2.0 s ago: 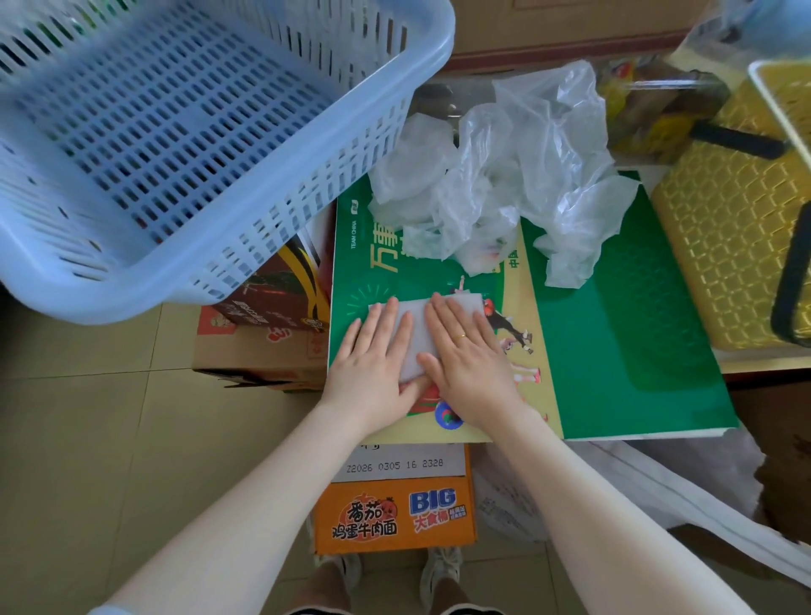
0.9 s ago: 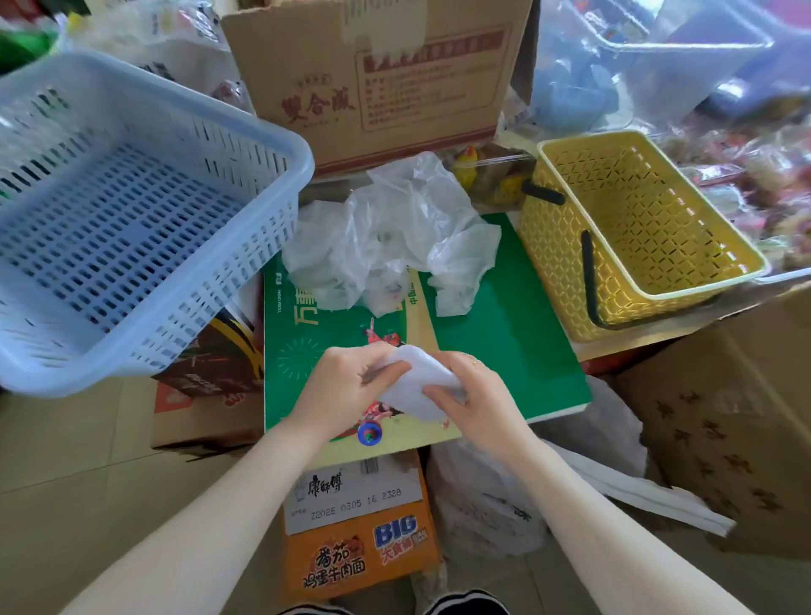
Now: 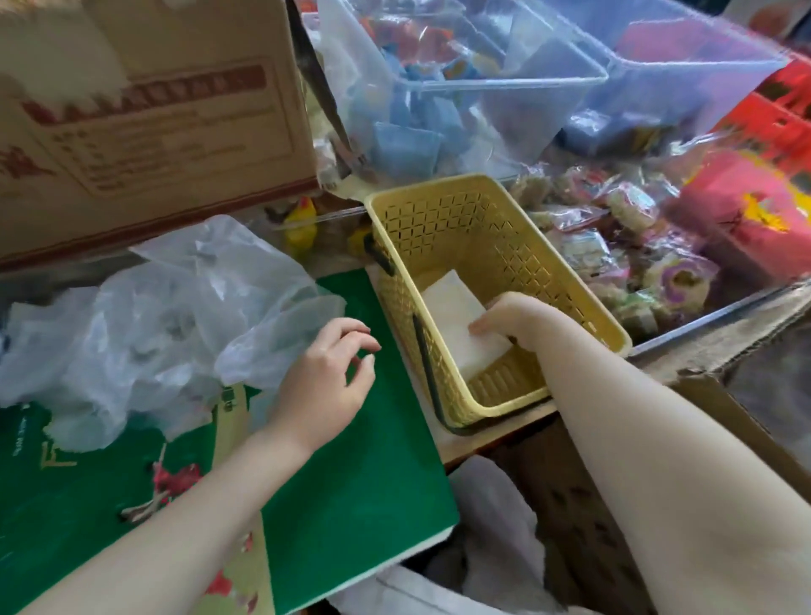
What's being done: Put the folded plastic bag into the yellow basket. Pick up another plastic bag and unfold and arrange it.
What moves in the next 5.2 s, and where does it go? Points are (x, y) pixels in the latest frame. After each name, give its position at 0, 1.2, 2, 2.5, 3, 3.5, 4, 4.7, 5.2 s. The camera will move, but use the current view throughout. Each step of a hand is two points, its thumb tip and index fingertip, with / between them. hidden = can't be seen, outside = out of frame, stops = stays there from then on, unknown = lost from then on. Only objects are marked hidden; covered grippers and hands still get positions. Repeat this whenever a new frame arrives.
translucent white plastic bag with handles: (241, 298) (304, 335) (173, 574) outside outside outside outside outside outside
left hand: (373, 353)/(378, 350) (129, 473)/(143, 439) outside outside outside outside outside/(17, 551) outside outside
right hand: (471, 329)/(483, 320) (286, 378)/(295, 378) (218, 515)/(224, 522) outside outside (194, 541)/(214, 563) (187, 571)/(209, 583) outside outside

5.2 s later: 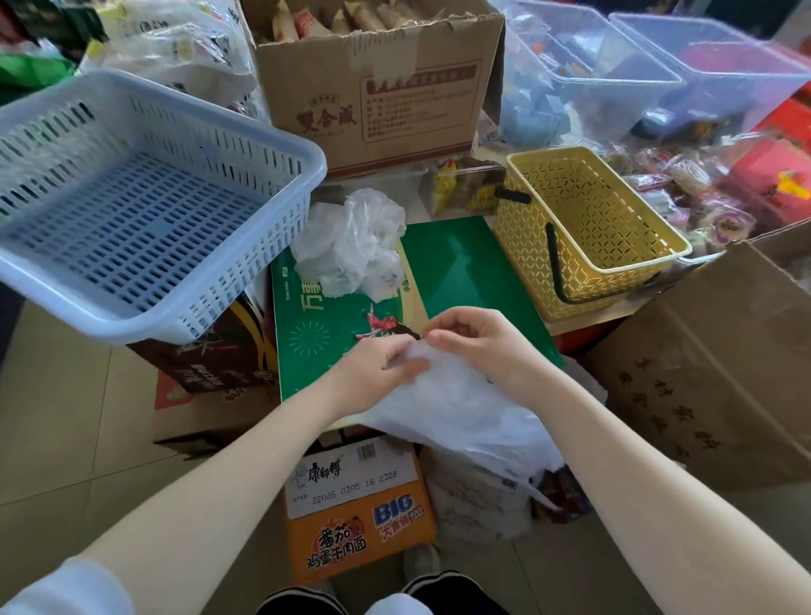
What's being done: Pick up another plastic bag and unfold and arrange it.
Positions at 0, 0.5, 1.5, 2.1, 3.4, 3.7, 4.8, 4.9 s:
translucent white plastic bag with handles: (456, 412) (419, 408) (398, 441) (398, 412) (412, 392) (407, 404) (394, 396) (390, 399)
left hand: (437, 358)/(411, 372) (359, 327)/(350, 347) (373, 389)/(375, 381) (373, 414)/(372, 390) (359, 407)/(333, 403) (330, 388)/(314, 381) (372, 359)/(349, 388) (361, 362)/(336, 387)
right hand: (424, 331)/(422, 337) (452, 363)/(458, 363) (383, 395)/(395, 391) (442, 382)/(419, 375) (469, 339)/(468, 337) (489, 391)/(489, 385) (384, 378)/(387, 354) (390, 370)/(392, 350)

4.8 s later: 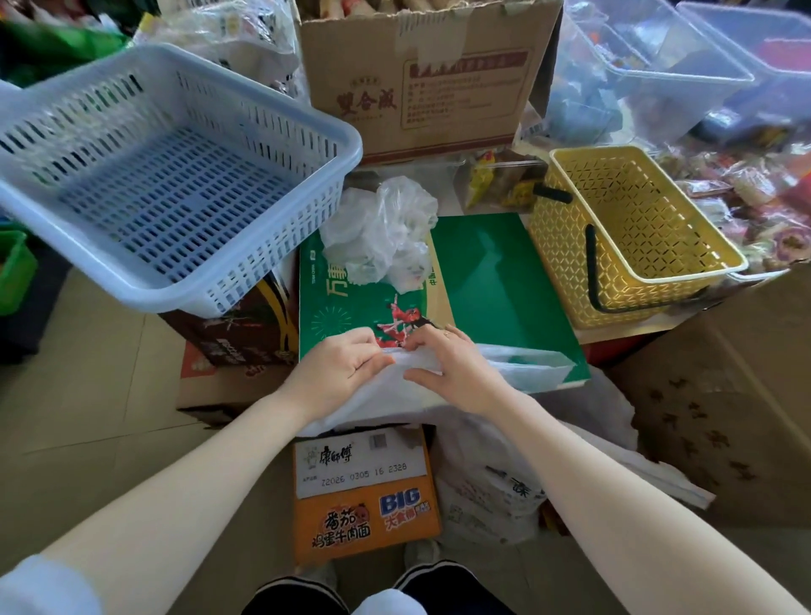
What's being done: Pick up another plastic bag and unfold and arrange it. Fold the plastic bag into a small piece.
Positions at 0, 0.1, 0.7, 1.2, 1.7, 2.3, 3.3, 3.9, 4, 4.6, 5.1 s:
translucent white plastic bag with handles: (412, 389) (407, 392) (402, 409) (401, 387) (406, 373) (419, 362) (402, 367) (393, 361) (397, 361) (400, 365) (405, 350)
left hand: (393, 350)/(367, 377) (382, 352)/(354, 375) (359, 363)/(316, 375) (355, 303)/(335, 288) (427, 339)/(403, 334) (391, 313)/(377, 318) (372, 330)/(360, 293) (378, 356)/(354, 312) (380, 361)/(356, 310) (369, 336)/(340, 300) (358, 292)/(351, 275)
right hand: (403, 370)/(408, 346) (410, 363)/(413, 342) (424, 371)/(452, 384) (478, 360)/(491, 361) (488, 332)/(486, 333) (411, 313)/(401, 300) (426, 284)/(438, 294) (404, 341)/(411, 300) (423, 338)/(438, 298) (410, 319)/(410, 292) (433, 267)/(441, 273)

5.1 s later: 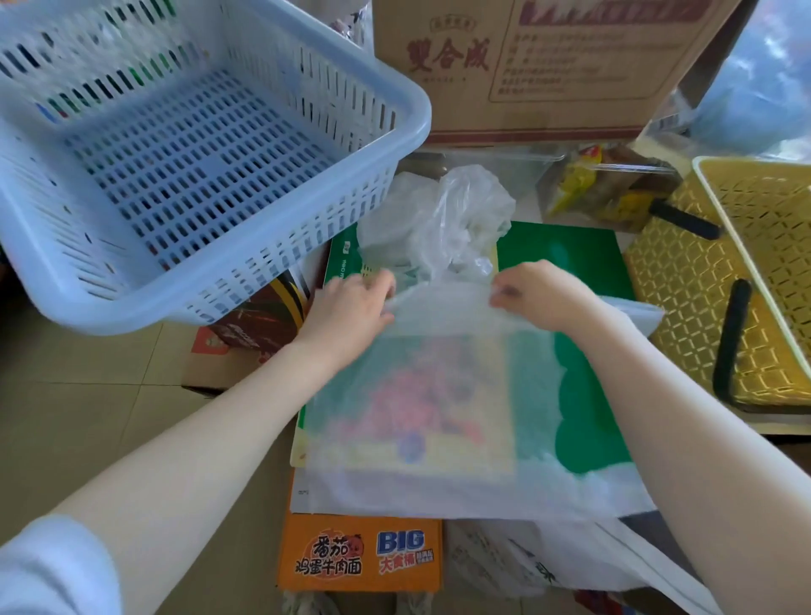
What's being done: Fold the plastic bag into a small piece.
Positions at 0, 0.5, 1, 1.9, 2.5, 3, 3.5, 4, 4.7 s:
translucent white plastic bag with handles: (437, 399) (455, 376) (467, 380) (446, 401) (463, 401) (466, 402) (452, 398) (467, 408) (444, 397)
left hand: (390, 312)/(385, 289) (415, 424)/(400, 326) (349, 509)/(415, 441) (351, 379)/(337, 392) (436, 404)/(415, 344) (438, 436)/(427, 344) (439, 442)/(426, 340) (437, 443)/(424, 337) (504, 495)/(508, 393)
right hand: (494, 294)/(502, 304) (432, 397)/(435, 352) (473, 441)/(474, 411) (479, 365)/(486, 372) (481, 352)/(485, 356) (510, 363)/(514, 372) (470, 380)/(478, 341) (536, 432)/(589, 384) (597, 439)/(616, 409)

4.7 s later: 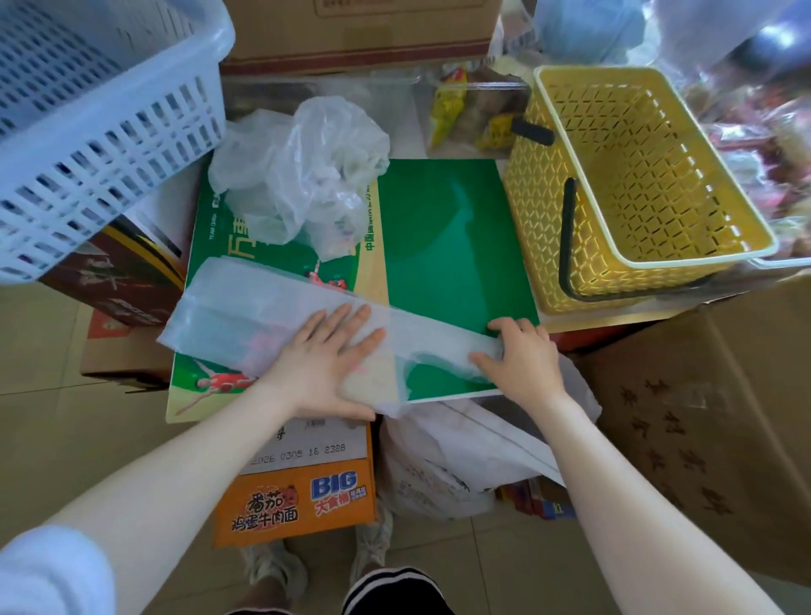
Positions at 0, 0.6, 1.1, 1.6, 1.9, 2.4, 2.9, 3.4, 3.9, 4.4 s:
translucent white plastic bag with handles: (323, 332) (319, 331) (325, 342) (304, 350) (302, 347) (304, 346) (301, 345) (295, 346) (291, 346) (283, 353)
left hand: (381, 411)/(383, 319) (402, 394)/(390, 311) (343, 427)/(382, 353) (284, 371)/(297, 363) (277, 354)/(276, 333) (308, 395)/(281, 353) (305, 393)/(276, 349) (316, 373)/(337, 321) (327, 369)/(320, 309) (321, 357)/(305, 304)
right hand: (472, 350)/(492, 322) (453, 340)/(472, 325) (416, 351)/(396, 329) (327, 305)/(343, 324) (315, 295)/(333, 320) (320, 289)/(336, 292) (326, 282)/(347, 270) (340, 381)/(360, 384) (345, 386)/(351, 393) (326, 382)/(339, 360)

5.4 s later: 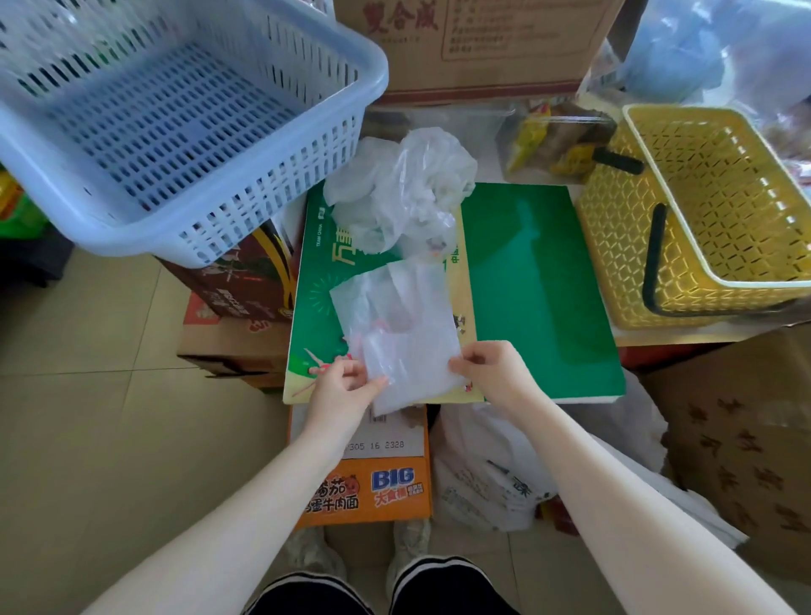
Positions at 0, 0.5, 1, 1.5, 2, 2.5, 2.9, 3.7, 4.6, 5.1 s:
left hand: (384, 374)/(372, 367) (373, 382)/(371, 334) (415, 374)/(382, 330) (407, 366)/(375, 316) (401, 355)/(385, 309) (413, 385)/(412, 294) (394, 448)/(403, 369) (365, 335)/(360, 341) (397, 346)/(365, 291) (394, 364)/(365, 294)
right hand: (453, 364)/(459, 376) (439, 314)/(438, 325) (448, 313)/(451, 300) (396, 318)/(403, 277) (419, 332)/(423, 295) (425, 363)/(439, 336) (428, 381)/(424, 331) (430, 320)/(444, 340) (407, 307)/(398, 283) (421, 321)/(426, 292)

